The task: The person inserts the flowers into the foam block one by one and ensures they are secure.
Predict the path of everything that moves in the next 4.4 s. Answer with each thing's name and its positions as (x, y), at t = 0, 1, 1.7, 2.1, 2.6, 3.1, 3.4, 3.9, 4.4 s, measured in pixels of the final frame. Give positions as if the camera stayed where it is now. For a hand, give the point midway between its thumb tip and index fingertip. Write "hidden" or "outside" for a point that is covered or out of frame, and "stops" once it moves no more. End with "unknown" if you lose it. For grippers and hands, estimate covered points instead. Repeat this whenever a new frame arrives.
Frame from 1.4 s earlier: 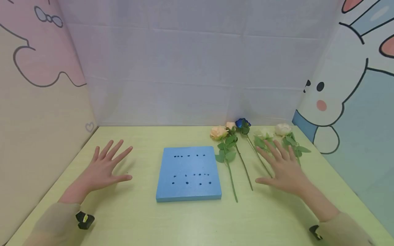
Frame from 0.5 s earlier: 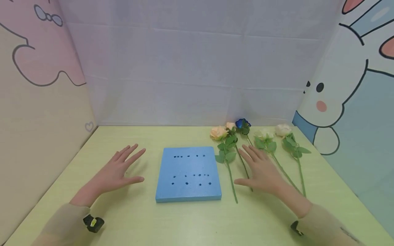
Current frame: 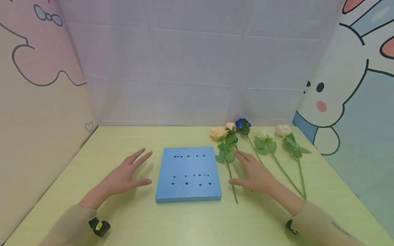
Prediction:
peach-orange rose: (226, 158) (226, 158) (226, 158) (226, 158) (223, 157) (219, 138) (216, 129) (210, 120) (201, 115)
left hand: (150, 167) (159, 173) (161, 176) stops
right hand: (231, 166) (227, 169) (227, 172) (227, 170) (225, 167) (223, 155) (218, 148) (211, 142) (199, 137)

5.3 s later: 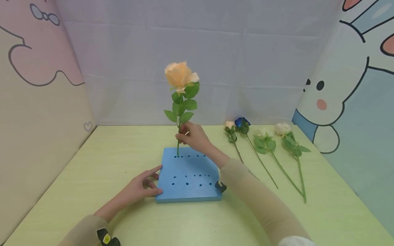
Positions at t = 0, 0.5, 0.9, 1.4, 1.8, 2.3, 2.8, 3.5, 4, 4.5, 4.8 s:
peach-orange rose: (180, 115) (177, 118) (175, 119) (176, 120) (174, 121) (176, 120) stops
right hand: (176, 136) (175, 139) (173, 141) (173, 142) (173, 143) (174, 144) (174, 142) (173, 141) (177, 140) (181, 138) (187, 137)

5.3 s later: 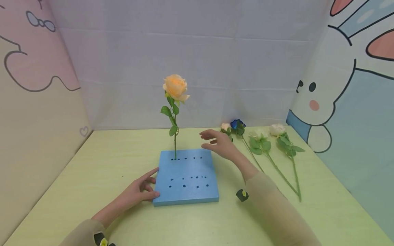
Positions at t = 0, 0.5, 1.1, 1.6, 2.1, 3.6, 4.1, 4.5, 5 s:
pale pink rose: (292, 154) (292, 154) (292, 154) (292, 154) (292, 154) (292, 155) (289, 155) (286, 153) (286, 149)
right hand: (200, 140) (220, 140) (252, 139) (273, 141) (287, 145) (293, 167) (295, 167) (293, 165) (290, 163)

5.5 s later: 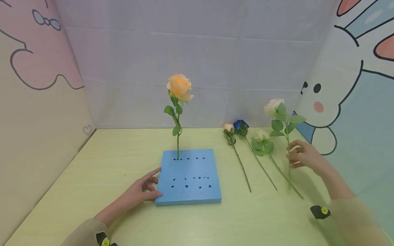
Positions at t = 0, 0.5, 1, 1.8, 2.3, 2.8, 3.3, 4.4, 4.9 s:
pale pink rose: (287, 135) (269, 118) (249, 107) (223, 109) (214, 109) (211, 110) (208, 113) (206, 115) (206, 117)
right hand: (285, 153) (266, 142) (243, 133) (215, 135) (208, 136) (208, 134) (206, 135) (203, 137) (203, 141)

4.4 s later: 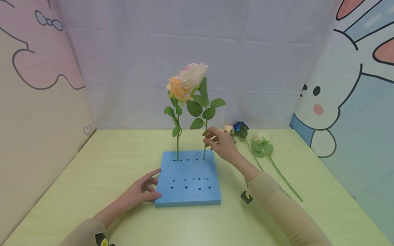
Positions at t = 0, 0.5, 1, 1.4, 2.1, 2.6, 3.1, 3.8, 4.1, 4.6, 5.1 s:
right hand: (203, 138) (203, 143) (202, 145) (202, 145) (203, 146) (203, 147) (202, 146) (206, 143) (213, 142) (229, 143) (248, 148)

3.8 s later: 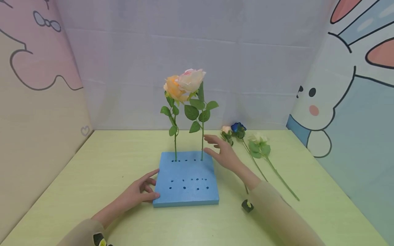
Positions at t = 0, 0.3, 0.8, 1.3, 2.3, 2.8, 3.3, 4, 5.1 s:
cream-white rose: (268, 159) (268, 159) (268, 159) (268, 159) (268, 159) (268, 159) (266, 161) (265, 157) (248, 136)
right hand: (204, 142) (211, 142) (227, 143) (246, 148) (267, 162) (271, 169) (271, 171) (270, 169) (249, 153)

